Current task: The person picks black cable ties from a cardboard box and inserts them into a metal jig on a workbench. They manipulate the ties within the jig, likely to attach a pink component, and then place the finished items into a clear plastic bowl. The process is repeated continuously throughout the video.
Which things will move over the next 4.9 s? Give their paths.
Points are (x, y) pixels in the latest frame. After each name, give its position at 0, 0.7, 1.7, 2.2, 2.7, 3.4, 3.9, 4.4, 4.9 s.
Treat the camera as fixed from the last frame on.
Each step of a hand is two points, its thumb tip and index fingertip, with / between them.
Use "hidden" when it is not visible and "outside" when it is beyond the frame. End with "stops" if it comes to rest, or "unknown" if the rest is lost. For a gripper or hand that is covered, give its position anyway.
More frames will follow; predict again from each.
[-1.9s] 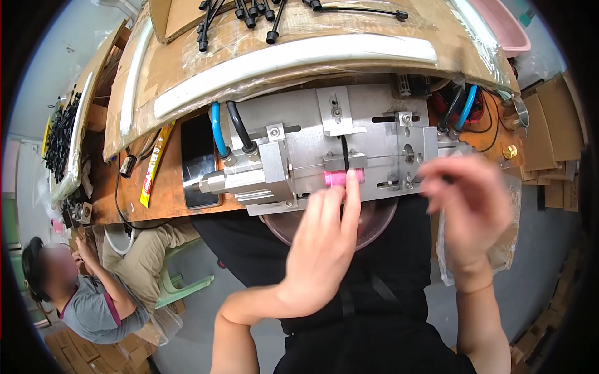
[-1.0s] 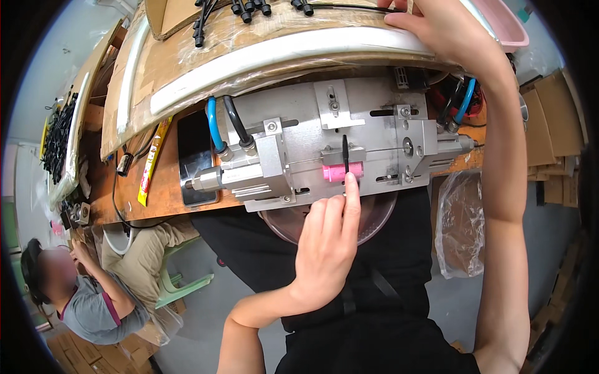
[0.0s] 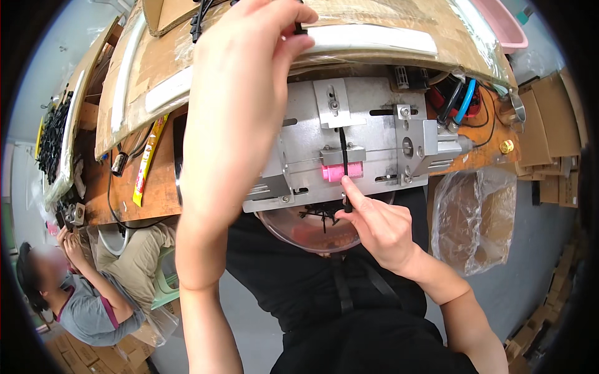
black cable tie: (299, 23) (346, 155) hidden hidden hidden hidden hidden hidden hidden
black cable tie: hidden hidden outside (277, 3) (346, 164) (342, 167) hidden hidden hidden
black cable tie: hidden hidden hidden (378, 9) (348, 6) (416, 175) (350, 166) hidden hidden
black cable tie: hidden hidden hidden (258, 5) (258, 5) (258, 5) (240, 34) (354, 156) hidden
black cable tie: hidden hidden hidden (370, 16) (309, 19) (378, 14) stops
black cable tie: hidden hidden hidden outside outside outside outside (354, 78) (365, 175)
black cable tie: hidden hidden hidden hidden hidden hidden outside outside (242, 9)
left hand: (289, 46)/outside (339, 218)/(350, 166) (272, 24)/(284, 8) (264, 49)/(270, 32) (338, 220)/(349, 176) (290, 164)/(311, 116) (203, 92)/(234, 46) (345, 214)/(360, 166) (245, 12)/outside
right hand: (344, 214)/(346, 180) (388, 203)/(401, 163) outside (407, 9)/(409, 1) (366, 17)/(362, 12) (399, 205)/(404, 181) (350, 216)/(347, 172) outside (362, 217)/(366, 183)

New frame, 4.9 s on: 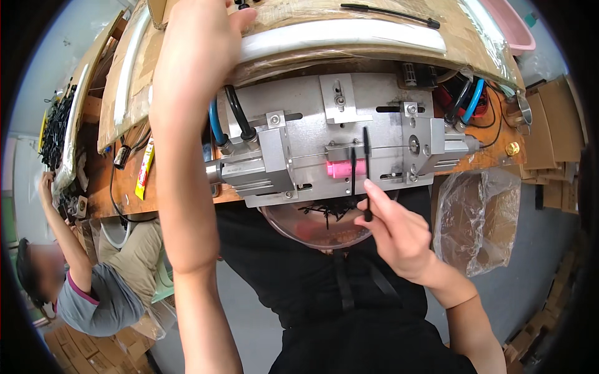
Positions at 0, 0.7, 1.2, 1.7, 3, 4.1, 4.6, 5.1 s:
black cable tie: (391, 13) (382, 13) (489, 22) (367, 170) hidden hidden hidden hidden
black cable tie: (243, 6) (331, 136) (349, 155) (340, 184) hidden hidden hidden hidden
black cable tie: hidden (263, 37) (263, 37) (263, 37) (263, 37) (293, 23) (348, 156) (356, 161)
left hand: (247, 8)/outside (321, 208)/(335, 159) (336, 213)/(350, 166) (332, 251)/(343, 204) (321, 217)/(321, 177) (247, 58)/(263, 28) (352, 212)/(353, 166) (246, 74)/(256, 34)
right hand: (363, 215)/(368, 181) (425, 13)/outside (516, 46)/(495, 22) (370, 215)/(370, 180) outside (356, 216)/(358, 166) (437, 167)/(436, 145) (474, 90)/(470, 74)

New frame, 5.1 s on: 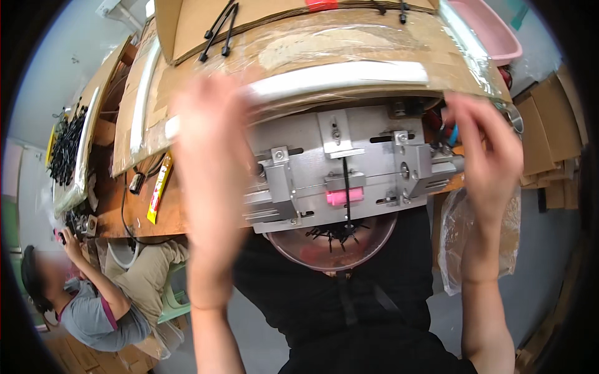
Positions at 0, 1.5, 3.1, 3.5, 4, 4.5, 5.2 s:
black cable tie: (402, 9) (344, 198) hidden hidden hidden hidden hidden
black cable tie: (230, 30) (296, 38) hidden hidden hidden hidden hidden
black cable tie: (377, 6) hidden (344, 191) hidden hidden hidden hidden
black cable tie: (216, 34) hidden (208, 48) (340, 188) (339, 186) hidden hidden
left hand: (242, 115)/(249, 77) (268, 66)/(282, 50) (212, 61)/(215, 23) (351, 238)/(345, 196) (345, 244)/(342, 197) (344, 35)/outside (289, 4)/outside
right hand: (455, 111)/(450, 97) (351, 236)/(347, 202) (346, 234)/(345, 198) (368, 246)/(381, 203) (334, 266)/(338, 251) (402, 225)/(392, 205) outside

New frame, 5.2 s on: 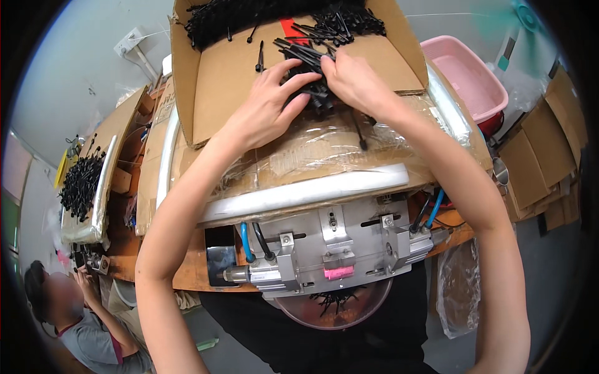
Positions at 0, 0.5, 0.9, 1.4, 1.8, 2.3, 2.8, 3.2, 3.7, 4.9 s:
bunch of black cable ties: (314, 77) (277, 112) (289, 110) stops
black cable tie: hidden (312, 152) (328, 148) (295, 143) (260, 139) (256, 178) (339, 255) (337, 257) hidden hidden
black cable tie: hidden hidden hidden hidden hidden (404, 71) (473, 135) (387, 286) (340, 265) hidden
black cable tie: hidden hidden hidden hidden (268, 151) (268, 151) (268, 151) (268, 151) (262, 164) hidden
black cable tie: hidden (343, 129) (343, 129) (343, 129) (343, 129) (343, 129) (343, 129) (343, 129) (343, 129) (341, 261)
left hand: (302, 99)/(316, 76) (243, 138)/(271, 100) (331, 147)/(333, 135) (323, 158)/(313, 150) (254, 181)/(253, 161) (275, 238)/(246, 189) (340, 294)/(342, 265) (337, 292)/(341, 260) (267, 176)/(266, 160) (323, 303)/(317, 271)
right hand: (323, 57)/(336, 67) (371, 280)/(369, 273) (346, 321)/(351, 317) (375, 235)/(374, 226) (336, 53)/(345, 51) (417, 72)/(415, 55) (501, 176)/(481, 142) (381, 288)/(390, 262) (340, 299)/(337, 269) (346, 297)/(341, 271)

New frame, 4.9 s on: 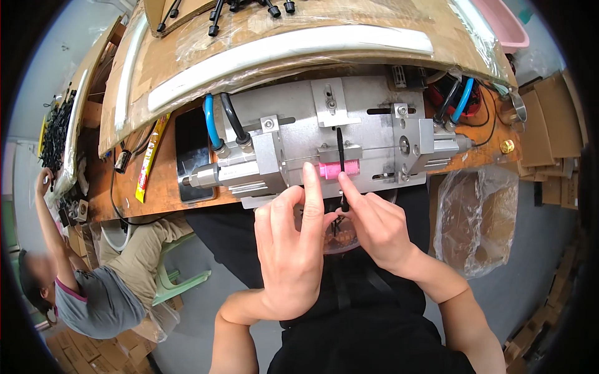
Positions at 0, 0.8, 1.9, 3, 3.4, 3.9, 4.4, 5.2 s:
bunch of black cable ties: (245, 4) outside outside stops
black cable tie: hidden hidden hidden (339, 163) (346, 185) hidden hidden hidden
black cable tie: hidden hidden hidden hidden (260, 1) (302, 85) (344, 155) hidden
black cable tie: hidden hidden hidden outside outside outside (508, 51) (338, 163)
left hand: (319, 215)/(312, 164) (300, 0)/outside (342, 214)/(341, 174) (254, 10)/outside (234, 3)/outside (303, 180)/(310, 113) (336, 212)/(342, 165) (278, 186)/(273, 117)
right hand: (347, 211)/(343, 172) outside outside (341, 213)/(341, 169) outside outside (487, 118)/(495, 79) (391, 116)/(389, 82)

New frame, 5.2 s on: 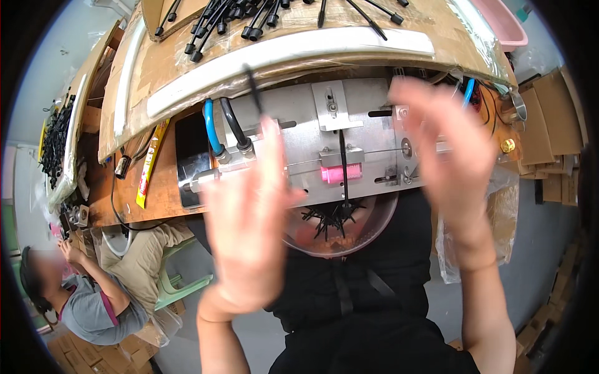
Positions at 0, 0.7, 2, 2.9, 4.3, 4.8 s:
black cable tie: (256, 99) (354, 166) hidden hidden hidden hidden
black cable tie: (379, 7) (391, 208) hidden hidden hidden hidden
black cable tie: (366, 18) (366, 18) (492, 21) (482, 37) (350, 171) (351, 170)
black cable tie: hidden hidden hidden outside (342, 191) hidden
left hand: (283, 191)/(278, 121) (307, 106)/(316, 63) (340, 216)/(357, 170) outside (278, 21)/(269, 5) (254, 23)/(251, 16)
right hand: (398, 119)/(397, 85) (380, 212)/(386, 180) (495, 37)/(476, 4) (532, 88)/(503, 59) (355, 215)/(353, 177) (415, 33)/(426, 2)

